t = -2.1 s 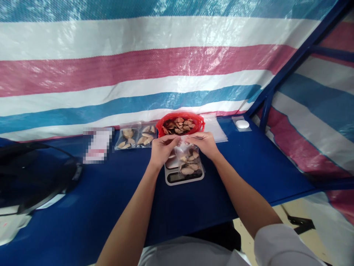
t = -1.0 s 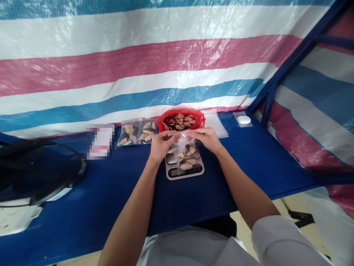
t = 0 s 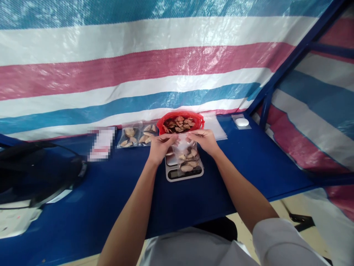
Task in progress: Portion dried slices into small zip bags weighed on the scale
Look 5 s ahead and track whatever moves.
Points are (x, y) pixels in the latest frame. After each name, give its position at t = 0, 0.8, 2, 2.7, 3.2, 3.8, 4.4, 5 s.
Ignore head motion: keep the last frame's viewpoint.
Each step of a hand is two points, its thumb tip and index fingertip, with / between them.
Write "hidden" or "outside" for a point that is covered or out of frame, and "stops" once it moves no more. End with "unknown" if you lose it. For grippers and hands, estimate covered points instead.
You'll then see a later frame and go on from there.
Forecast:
filled zip bag of dried slices: (186, 156) (185, 154) (167, 138) (129, 133) (131, 132) (130, 131) (129, 134) (129, 134)
left hand: (179, 136)/(178, 138) (177, 134)/(176, 137) (167, 143)/(161, 129) (124, 132)/(119, 127) (129, 137)/(130, 130) (130, 136)/(132, 131) (157, 148)/(158, 140) (161, 152)/(161, 143)
right hand: (187, 135)/(186, 136) (189, 132)/(187, 134) (174, 122)/(174, 119) (138, 116)/(135, 119) (134, 126)/(132, 124) (137, 140)/(135, 137) (200, 142)/(195, 139) (205, 146)/(202, 138)

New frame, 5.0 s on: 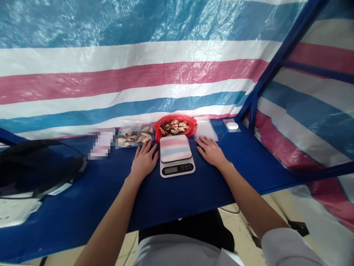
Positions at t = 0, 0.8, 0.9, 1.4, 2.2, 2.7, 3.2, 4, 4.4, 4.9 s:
clear zip bag: (205, 129) (205, 129) (205, 129) (203, 129) (202, 127) (177, 134) (167, 134) (166, 126) (163, 134) (162, 139)
left hand: (157, 153)/(157, 144) (157, 153)/(158, 145) (157, 153)/(158, 145) (157, 153)/(157, 145) (156, 147)/(158, 142) (170, 125)/(175, 125) (161, 125)/(163, 122) (158, 122)/(158, 120) (162, 129)/(162, 129) (162, 130)/(161, 129)
right hand: (198, 147)/(195, 141) (199, 144)/(196, 138) (200, 141)/(197, 135) (200, 138)/(199, 136) (203, 127)/(201, 128) (177, 126)/(176, 126) (175, 124)/(174, 126) (168, 118)/(169, 120) (169, 118)/(169, 119) (168, 126)/(168, 125)

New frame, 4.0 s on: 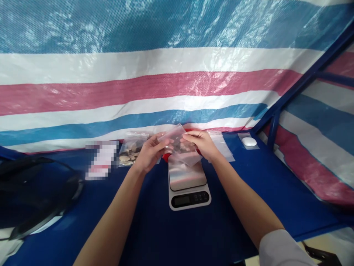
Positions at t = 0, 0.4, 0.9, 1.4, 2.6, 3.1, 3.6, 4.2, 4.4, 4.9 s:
clear zip bag: (180, 146) (176, 156) (174, 161) (172, 164) (174, 162) (181, 158) (179, 155) (181, 154) (181, 154) (172, 148)
left hand: (171, 141)/(169, 136) (175, 150)/(173, 148) (173, 150)/(172, 146) (173, 140)/(173, 152) (173, 148)/(170, 151) (194, 164)/(181, 137) (186, 153)/(181, 140) (188, 158)/(181, 140) (190, 158)/(181, 138) (183, 150)/(175, 137)
right hand: (182, 136)/(181, 137) (183, 135)/(181, 135) (181, 144)/(180, 142) (177, 146)/(175, 147) (183, 149)/(185, 152) (183, 146)/(186, 152) (186, 144)/(187, 148) (181, 150)/(180, 153) (181, 148)/(179, 147) (190, 140)/(187, 138)

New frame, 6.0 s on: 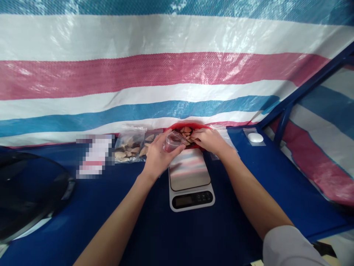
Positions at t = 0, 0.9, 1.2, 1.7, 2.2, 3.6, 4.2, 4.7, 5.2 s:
clear zip bag: (173, 146) (174, 146) (173, 146) (177, 151) (177, 151) (173, 148) (173, 148) (175, 149) (176, 152)
pinch of dried slices: hidden hidden hidden hidden hidden hidden (191, 139) (187, 135) (185, 144)
left hand: (184, 147)/(175, 130) (185, 147)/(176, 132) (185, 148)/(176, 132) (189, 154)/(184, 134) (188, 154)/(180, 131) (183, 148)/(176, 132) (184, 148)/(177, 134) (187, 151)/(180, 135) (188, 154)/(181, 135)
right hand: (195, 139)/(192, 140) (191, 138)/(187, 138) (191, 137)/(186, 134) (182, 146)/(176, 146) unknown

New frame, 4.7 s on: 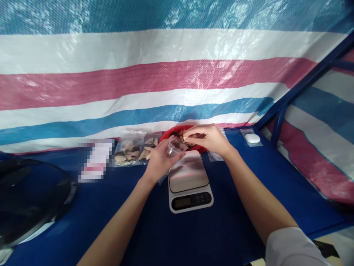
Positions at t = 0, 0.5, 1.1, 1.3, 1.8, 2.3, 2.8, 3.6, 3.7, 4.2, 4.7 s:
pinch of dried slices: (184, 138) (183, 147) hidden hidden hidden hidden hidden hidden hidden hidden hidden
pinch of dried slices: hidden hidden hidden hidden hidden (193, 140) (190, 138) (181, 148) (181, 148) hidden hidden
left hand: (185, 153)/(178, 138) (186, 156)/(180, 138) (179, 148)/(174, 138) (179, 147)/(173, 137) (179, 148)/(174, 138) (179, 149)/(174, 138) (180, 149)/(175, 137) (184, 156)/(180, 137) (184, 156)/(179, 136) (178, 148)/(173, 136) (177, 147)/(172, 137)
right hand: (186, 140)/(183, 139) (177, 149)/(171, 151) (197, 135)/(192, 134) (196, 137)/(192, 138) (193, 137)/(189, 134) (193, 139)/(189, 136) (190, 137)/(185, 136) (177, 149)/(172, 153) (177, 149)/(170, 152) (193, 138)/(187, 137) (196, 139)/(193, 140)

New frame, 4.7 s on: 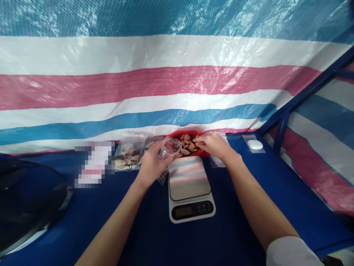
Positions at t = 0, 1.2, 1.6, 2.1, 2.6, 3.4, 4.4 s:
clear zip bag: (170, 152) (171, 153) (172, 153) (172, 153) (173, 153) (176, 157) (177, 158)
pinch of dried slices: hidden hidden hidden (195, 145) (194, 144) (185, 153) (179, 156)
left hand: (179, 153)/(174, 141) (180, 154)/(176, 143) (180, 155)/(177, 142) (180, 155)/(177, 144) (182, 156)/(178, 143) (187, 164)/(185, 146) (187, 163)/(183, 142)
right hand: (198, 144)/(195, 145) (198, 143)/(195, 142) (197, 145)/(193, 145) (195, 145)/(193, 146) (195, 146)/(191, 146) (181, 157)/(176, 157) (179, 158)/(176, 159)

